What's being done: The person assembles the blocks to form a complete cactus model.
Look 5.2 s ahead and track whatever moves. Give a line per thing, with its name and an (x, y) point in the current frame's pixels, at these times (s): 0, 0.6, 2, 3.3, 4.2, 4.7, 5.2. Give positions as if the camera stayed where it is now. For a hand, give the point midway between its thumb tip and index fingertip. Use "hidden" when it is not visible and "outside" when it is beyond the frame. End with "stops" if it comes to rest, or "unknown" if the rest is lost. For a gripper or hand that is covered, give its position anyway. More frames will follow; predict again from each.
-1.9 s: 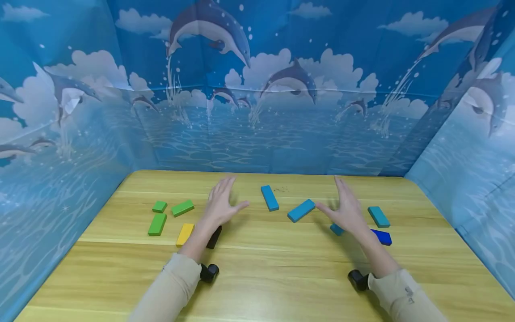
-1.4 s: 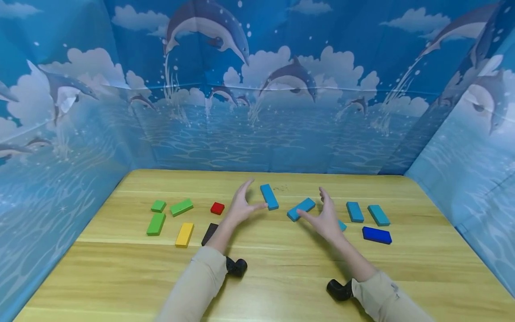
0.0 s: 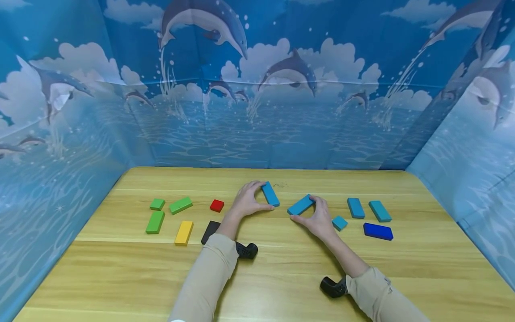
long light blue block: (270, 194) (278, 200) (287, 274) stops
long light blue block: (301, 205) (302, 205) (300, 205) (286, 225) (285, 230) (284, 232) (285, 235)
left hand: (278, 194) (285, 200) (295, 276) (295, 278) (295, 274) (296, 264) (294, 254)
right hand: (310, 206) (310, 206) (310, 206) (293, 226) (292, 224) (292, 225) (292, 229)

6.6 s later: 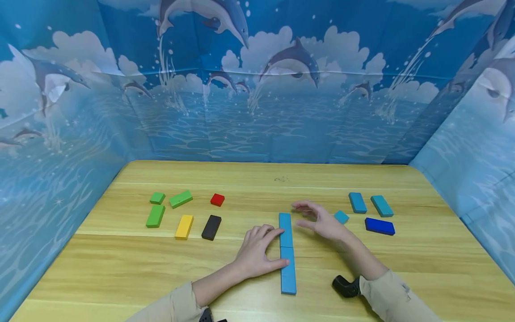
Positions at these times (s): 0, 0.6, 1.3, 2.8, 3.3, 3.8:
small light blue square block: (341, 216) (341, 216) (341, 218) (285, 204) stops
right hand: (302, 212) (347, 212) (348, 219) (294, 205) stops

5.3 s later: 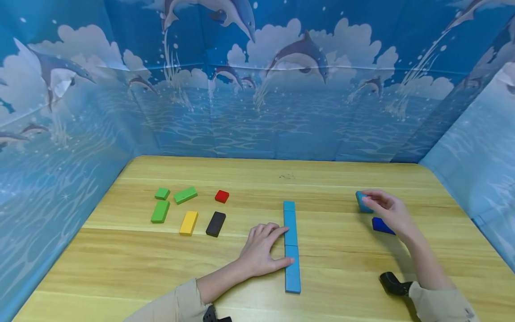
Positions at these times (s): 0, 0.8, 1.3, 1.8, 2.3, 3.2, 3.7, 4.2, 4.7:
dark blue block: (383, 225) (387, 226) (380, 223) (324, 219) (308, 221) stops
right hand: (370, 197) (404, 225) (395, 223) (339, 219) (323, 222) (322, 226) (340, 207) (375, 195) (376, 199)

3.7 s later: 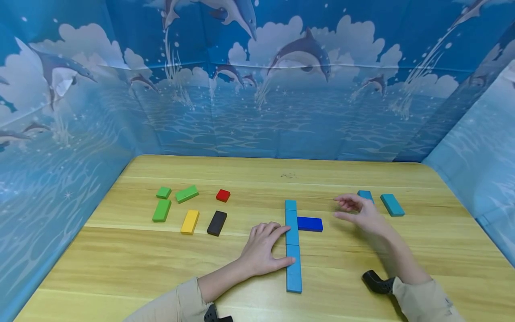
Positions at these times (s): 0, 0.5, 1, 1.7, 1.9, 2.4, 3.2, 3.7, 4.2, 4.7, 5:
medium light blue block: (366, 197) (366, 197) (366, 201) (360, 197) (342, 196) (320, 203) (318, 206) stops
right hand: (342, 206) (378, 195) (378, 199) (368, 197) (351, 197) (330, 204) (328, 202) (328, 204) (328, 205) (335, 197) (367, 187)

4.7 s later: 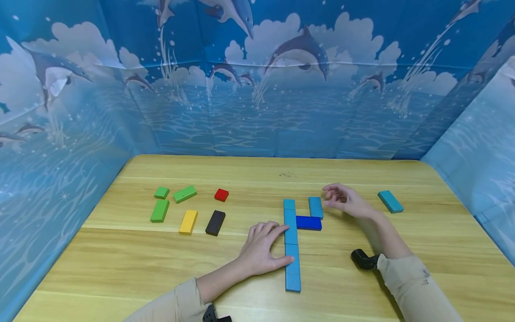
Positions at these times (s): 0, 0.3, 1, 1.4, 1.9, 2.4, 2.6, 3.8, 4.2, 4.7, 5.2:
medium teal block: (390, 201) (390, 201) (390, 201) (388, 201) (383, 201) (382, 201) (378, 197) (315, 184) (314, 186) stops
right hand: (333, 196) (366, 186) (403, 196) (399, 199) (392, 200) (392, 199) (388, 196) (324, 184) stops

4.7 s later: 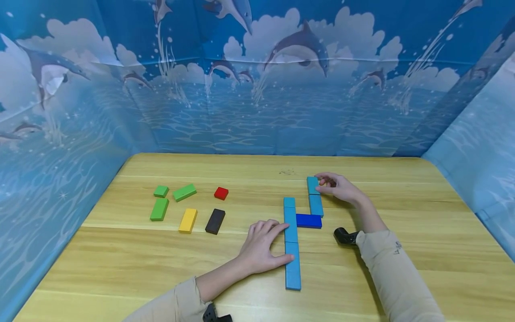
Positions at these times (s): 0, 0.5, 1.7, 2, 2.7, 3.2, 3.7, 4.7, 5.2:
dark brown block: (215, 221) (215, 221) (215, 221) (215, 221) (215, 221) (215, 221) (214, 221) (274, 181) (285, 182)
right hand: (324, 182) (323, 183) (323, 195) stops

